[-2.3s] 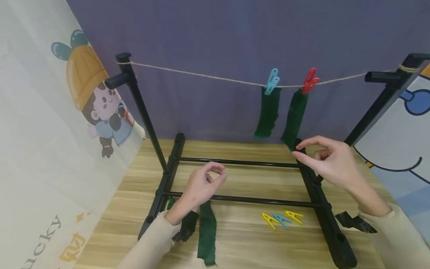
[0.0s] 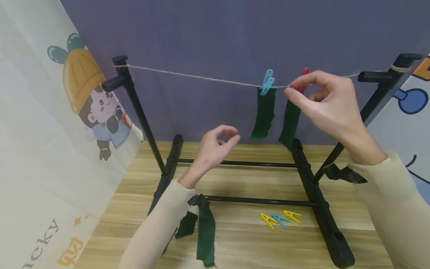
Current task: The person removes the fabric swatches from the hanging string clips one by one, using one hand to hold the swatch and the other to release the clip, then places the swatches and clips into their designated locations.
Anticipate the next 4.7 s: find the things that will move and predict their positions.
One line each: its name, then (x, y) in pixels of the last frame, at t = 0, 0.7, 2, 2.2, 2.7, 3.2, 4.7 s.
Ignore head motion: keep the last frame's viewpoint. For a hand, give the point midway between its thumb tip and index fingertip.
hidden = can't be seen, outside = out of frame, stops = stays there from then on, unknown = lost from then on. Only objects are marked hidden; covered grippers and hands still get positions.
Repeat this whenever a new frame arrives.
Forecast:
green fabric swatch: (265, 113) (265, 113) (266, 119) (264, 118) (261, 116) (256, 119) (250, 138)
blue clothespin: (267, 82) (267, 82) (268, 86) (268, 85) (267, 83) (271, 75) (278, 92)
left hand: (241, 135) (254, 120) (265, 112) (265, 111) (263, 109) (259, 110) (251, 128)
right hand: (292, 91) (282, 77) (272, 79) (273, 80) (275, 77) (282, 69) (290, 89)

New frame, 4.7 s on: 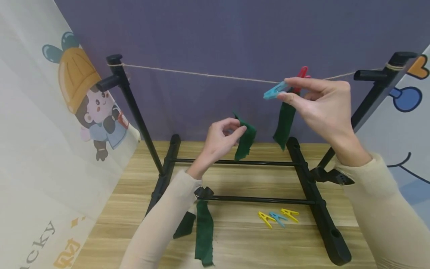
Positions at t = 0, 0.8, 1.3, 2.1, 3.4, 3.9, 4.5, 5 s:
green fabric swatch: (247, 137) (243, 151) (239, 157) (241, 172) (236, 199) (233, 215) (232, 231) (226, 232)
blue clothespin: (275, 91) (273, 110) (270, 126) (268, 139) (271, 161) (272, 169) (272, 188) (263, 209)
left hand: (248, 127) (244, 142) (240, 150) (241, 166) (236, 196) (232, 208) (228, 223) (227, 221)
right hand: (287, 88) (284, 111) (277, 125) (276, 140) (279, 161) (279, 170) (278, 189) (269, 211)

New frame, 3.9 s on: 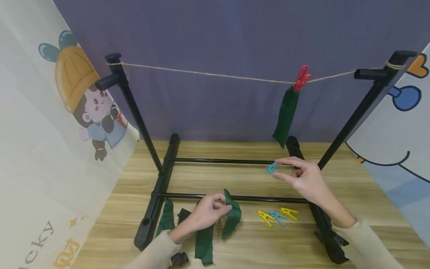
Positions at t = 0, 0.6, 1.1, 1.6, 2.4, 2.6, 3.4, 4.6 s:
green fabric swatch: (233, 214) (232, 231) (226, 232) stops
blue clothespin: (272, 168) (272, 187) (263, 208) (271, 206) (267, 208) stops
left hand: (232, 208) (228, 222) (227, 220) (225, 215) (241, 197) (245, 192) (251, 181) (262, 158)
right hand: (279, 169) (278, 189) (269, 210) (275, 211) (299, 183) (300, 176) (307, 154) (323, 116)

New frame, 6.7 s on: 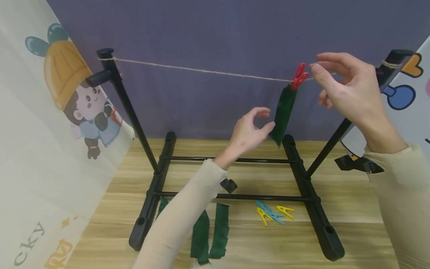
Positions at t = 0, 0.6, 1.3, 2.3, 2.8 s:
green fabric swatch: (284, 114) (286, 115) (283, 117) (277, 114) (268, 131)
red clothespin: (299, 76) (298, 77) (300, 79) (300, 71) (307, 64)
left hand: (276, 117) (286, 111) (284, 115) (281, 112) (275, 117)
right hand: (320, 65) (313, 64) (312, 72) (313, 65) (323, 58)

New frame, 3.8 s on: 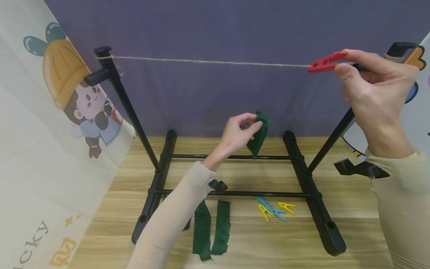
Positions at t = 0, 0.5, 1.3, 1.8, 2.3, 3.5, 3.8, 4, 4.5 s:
green fabric swatch: (259, 134) (254, 138) (250, 146) (247, 154) (247, 164) (245, 189) (244, 195) (243, 197) (243, 203)
red clothespin: (327, 62) (328, 61) (315, 85) (306, 103) (301, 115) (301, 138) (302, 141) (299, 145) (294, 158)
left hand: (264, 122) (258, 125) (254, 136) (253, 143) (253, 153) (249, 178) (248, 184) (247, 185) (247, 191)
right hand: (344, 59) (347, 59) (331, 82) (321, 100) (314, 115) (312, 138) (312, 141) (309, 146) (304, 161)

